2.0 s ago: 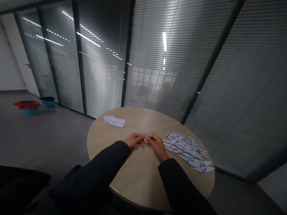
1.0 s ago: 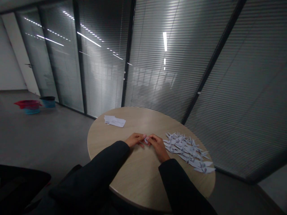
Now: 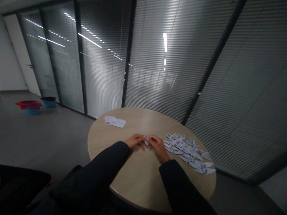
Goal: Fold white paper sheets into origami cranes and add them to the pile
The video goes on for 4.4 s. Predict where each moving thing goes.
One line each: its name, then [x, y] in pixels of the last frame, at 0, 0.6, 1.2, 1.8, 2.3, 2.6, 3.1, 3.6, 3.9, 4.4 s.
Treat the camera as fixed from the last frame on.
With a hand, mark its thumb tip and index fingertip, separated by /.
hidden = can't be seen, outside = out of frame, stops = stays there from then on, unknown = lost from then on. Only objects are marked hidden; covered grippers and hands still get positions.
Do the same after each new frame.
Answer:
left hand: [147, 137]/[148, 143] [147, 137]/[148, 143] [146, 137]/[148, 143] [146, 134]/[145, 138] [146, 134]/[144, 137] [146, 136]/[144, 137] [146, 136]/[143, 138] stops

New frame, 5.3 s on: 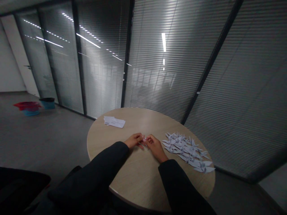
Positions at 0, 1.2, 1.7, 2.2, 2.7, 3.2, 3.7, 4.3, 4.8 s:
left hand: [145, 137]/[143, 140] [145, 136]/[143, 139] [145, 136]/[143, 139] [145, 135]/[143, 138] [143, 133]/[142, 136] [142, 132]/[141, 135] [142, 130]/[140, 134] stops

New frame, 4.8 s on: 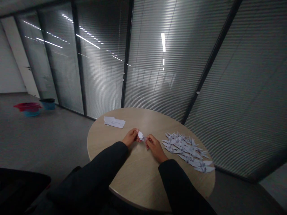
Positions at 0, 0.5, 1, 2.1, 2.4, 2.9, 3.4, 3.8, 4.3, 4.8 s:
left hand: [140, 130]/[138, 133] [141, 131]/[139, 134] [141, 130]/[139, 134] [145, 134]/[143, 138] [144, 134]/[142, 138] stops
right hand: [146, 140]/[147, 142] [145, 141]/[146, 144] [143, 140]/[144, 142] [143, 140]/[142, 143] [142, 141]/[142, 144] [142, 141]/[141, 144] [143, 141]/[142, 144] [144, 141]/[143, 144] [142, 142]/[141, 145] [141, 143]/[140, 146]

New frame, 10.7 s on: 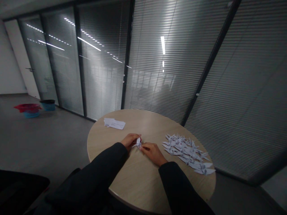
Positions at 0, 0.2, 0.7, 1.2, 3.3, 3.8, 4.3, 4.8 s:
left hand: [143, 135]/[141, 140] [142, 135]/[140, 139] [143, 135]/[141, 140] [142, 134]/[141, 140] [139, 132]/[136, 137] stops
right hand: [140, 148]/[140, 151] [140, 148]/[139, 150] [139, 148]/[138, 150] [139, 149]/[139, 153] [138, 150]/[139, 156] [138, 150]/[137, 154] [138, 150]/[140, 156] [137, 151]/[141, 158]

